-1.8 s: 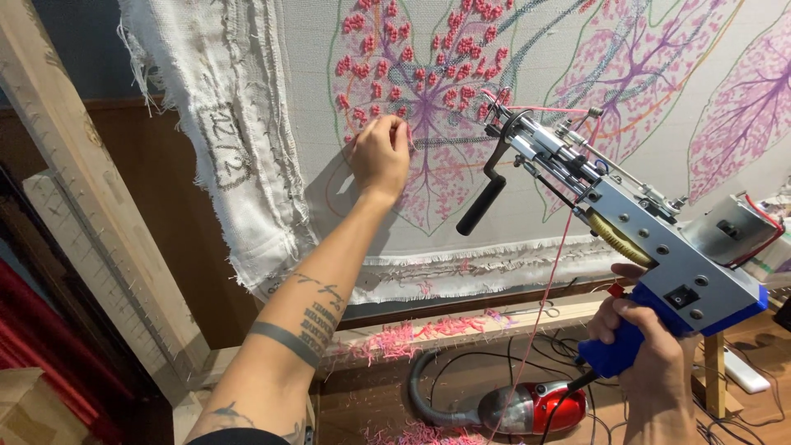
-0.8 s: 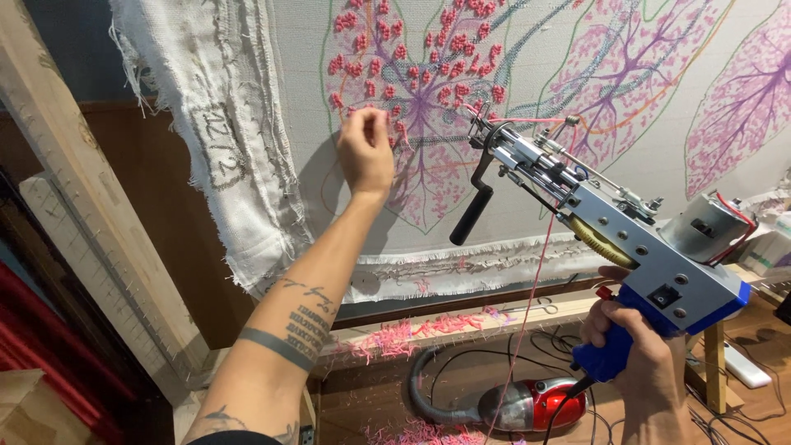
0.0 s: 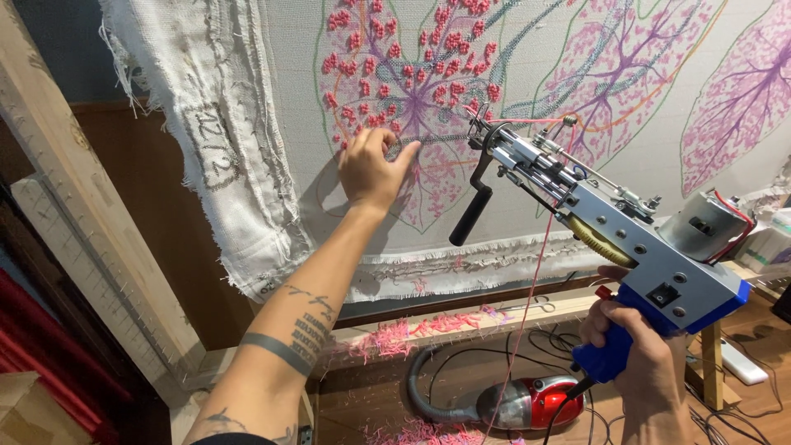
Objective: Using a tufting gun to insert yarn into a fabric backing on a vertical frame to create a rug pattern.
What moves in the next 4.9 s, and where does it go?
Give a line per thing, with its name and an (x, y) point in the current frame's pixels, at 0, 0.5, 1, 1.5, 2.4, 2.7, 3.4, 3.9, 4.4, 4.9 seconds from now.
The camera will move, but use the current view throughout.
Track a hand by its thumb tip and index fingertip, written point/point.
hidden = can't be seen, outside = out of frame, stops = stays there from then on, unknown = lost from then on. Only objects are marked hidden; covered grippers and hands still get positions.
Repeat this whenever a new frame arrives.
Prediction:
blue and silver tufting gun: (618, 235) (612, 236) (609, 236) (599, 240) (568, 256) (544, 275) (516, 258) (507, 250) (514, 253) (514, 250)
left hand: (414, 143)/(396, 143) (427, 183)/(418, 185) (395, 144)/(399, 147) (415, 145)/(396, 157) (453, 248)/(468, 224) (440, 275)/(455, 264) (425, 273)/(438, 255) (416, 274)/(435, 270) (419, 267)/(434, 271) (417, 262)/(431, 267)
right hand: (610, 310)/(601, 269) (606, 310)/(596, 268) (604, 312)/(597, 269) (598, 315)/(592, 271) (579, 324)/(575, 301) (579, 341)/(573, 329) (546, 314)/(523, 274) (539, 314)/(512, 287) (540, 311)/(510, 289) (544, 311)/(523, 266)

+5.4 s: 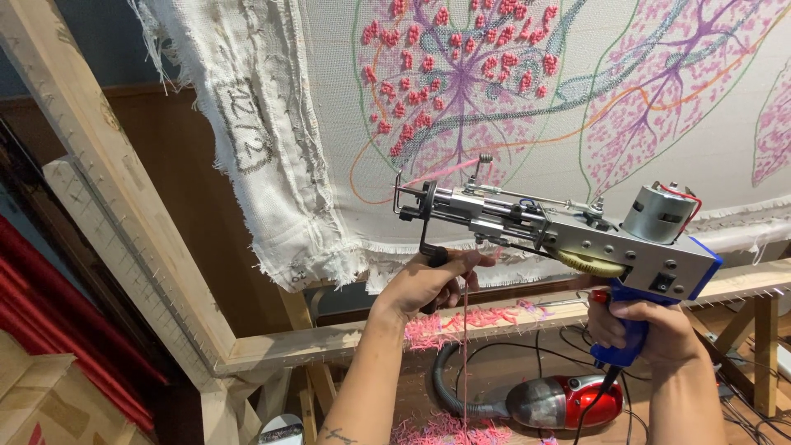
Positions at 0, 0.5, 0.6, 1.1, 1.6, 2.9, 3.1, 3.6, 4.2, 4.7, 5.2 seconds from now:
blue and silver tufting gun: (588, 242) (594, 245) (596, 246) (593, 241) (596, 238) (667, 230) (686, 228) (705, 248) (732, 175) (719, 149) (715, 146)
left hand: (477, 252)/(488, 265) (483, 277)/(482, 281) (486, 281)/(488, 284) (483, 258)/(494, 264) (481, 283)/(490, 284) (538, 243)/(544, 245) (552, 240)/(561, 248) (576, 247)/(578, 250) (579, 184)/(575, 190) (565, 175)/(564, 180) (564, 171)/(561, 177)
right hand: (621, 312)/(587, 294) (631, 313)/(597, 277) (632, 314)/(594, 288) (630, 312)/(590, 288) (634, 308)/(595, 290) (698, 284)/(682, 288) (714, 282)/(696, 293) (736, 306)/(701, 309) (755, 236)/(745, 246) (726, 206)/(713, 218) (723, 203)/(705, 219)

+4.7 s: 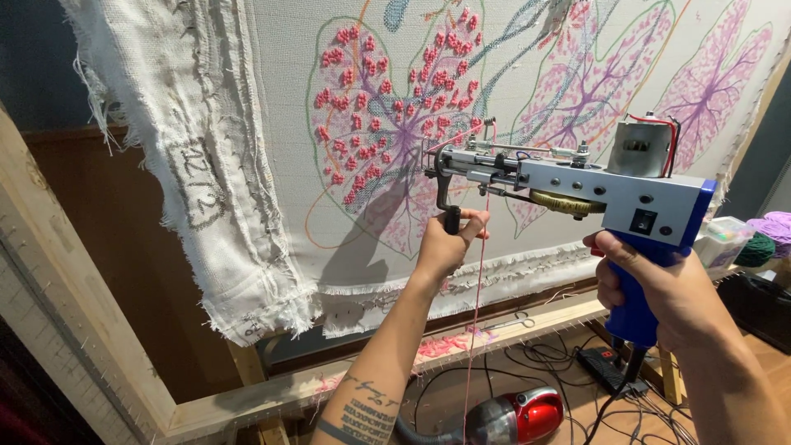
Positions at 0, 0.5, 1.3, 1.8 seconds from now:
blue and silver tufting gun: (593, 194) (590, 191) (518, 185) (521, 171)
left hand: (483, 218)/(483, 221) (482, 214)/(481, 218) (462, 195)/(453, 196) (458, 192)/(455, 193)
right hand: (604, 241)/(598, 250) (602, 239)/(593, 251) (524, 238)/(539, 205) (521, 221)/(534, 220)

